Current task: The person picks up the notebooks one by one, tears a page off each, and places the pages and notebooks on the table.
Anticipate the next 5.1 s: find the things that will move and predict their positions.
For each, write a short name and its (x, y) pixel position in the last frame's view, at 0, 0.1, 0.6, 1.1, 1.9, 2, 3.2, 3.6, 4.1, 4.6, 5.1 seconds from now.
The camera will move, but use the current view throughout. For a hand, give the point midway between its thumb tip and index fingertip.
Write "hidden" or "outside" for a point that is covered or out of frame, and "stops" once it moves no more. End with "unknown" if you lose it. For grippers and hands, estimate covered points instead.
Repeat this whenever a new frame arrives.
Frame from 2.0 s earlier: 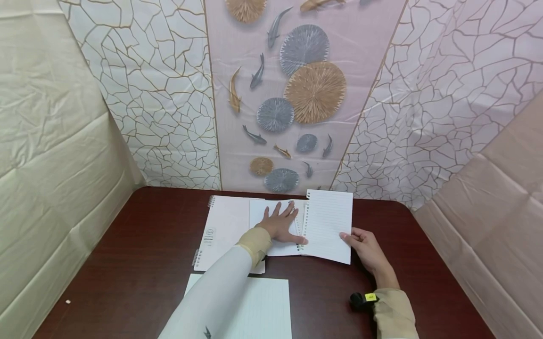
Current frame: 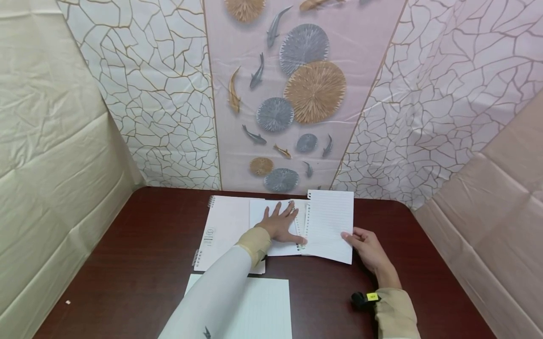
white lined notebook page: (330, 226) (330, 226) (330, 226) (333, 225) (334, 224) (334, 225) (333, 223) (337, 225) (350, 224) (373, 224) (383, 227)
right hand: (345, 231) (345, 231) (345, 231) (348, 230) (349, 230) (349, 230) (349, 229) (353, 231) (368, 228) (390, 229) (398, 234)

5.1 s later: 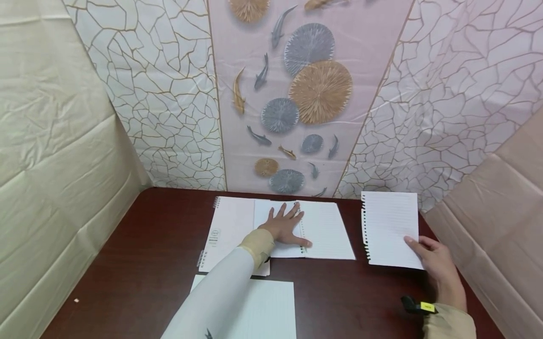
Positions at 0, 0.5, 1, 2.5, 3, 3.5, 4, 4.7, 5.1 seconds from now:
white lined notebook page: (391, 230) (386, 236) stops
right hand: (406, 238) (409, 240) (407, 240) (404, 240) (405, 225) (386, 205) (368, 202) (346, 208) (342, 209)

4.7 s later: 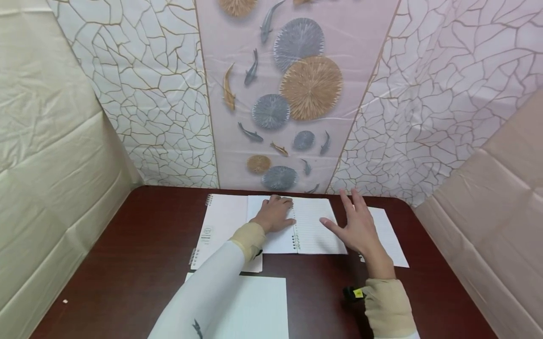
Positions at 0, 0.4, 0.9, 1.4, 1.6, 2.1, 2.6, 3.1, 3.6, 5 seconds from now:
left hand: (300, 211) (291, 204) (269, 201) (266, 201) (265, 201) (260, 202) (259, 203) (258, 202) (267, 201) (282, 200)
right hand: (338, 204) (333, 205) (327, 213) (324, 230) (324, 231) unknown

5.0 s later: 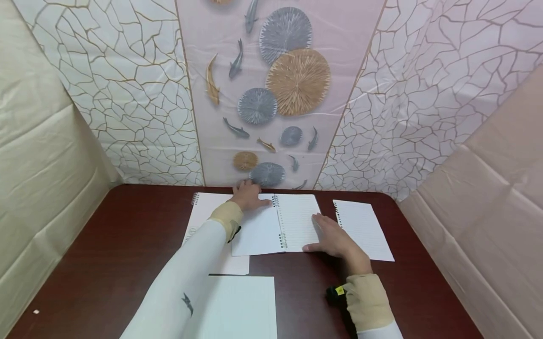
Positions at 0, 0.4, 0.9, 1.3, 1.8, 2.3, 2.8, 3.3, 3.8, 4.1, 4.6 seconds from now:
small light blue spiral notebook: (280, 222) (280, 223) (280, 222) (280, 222) (280, 222) (280, 222) (282, 221) (284, 221) (285, 222) (288, 222) (293, 223)
left hand: (270, 197) (263, 192) (252, 189) (254, 190) (255, 198) (257, 196) (264, 191) (269, 190) (274, 191) (278, 192) (286, 193)

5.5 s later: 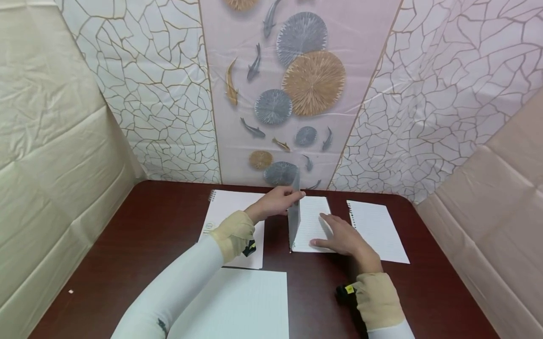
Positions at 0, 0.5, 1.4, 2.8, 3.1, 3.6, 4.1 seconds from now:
left hand: (307, 198) (313, 201) (321, 203) (327, 207) (330, 210) (332, 211) (329, 218)
right hand: (321, 226) (322, 226) (328, 225) (333, 201) (333, 201) (334, 204) (335, 206)

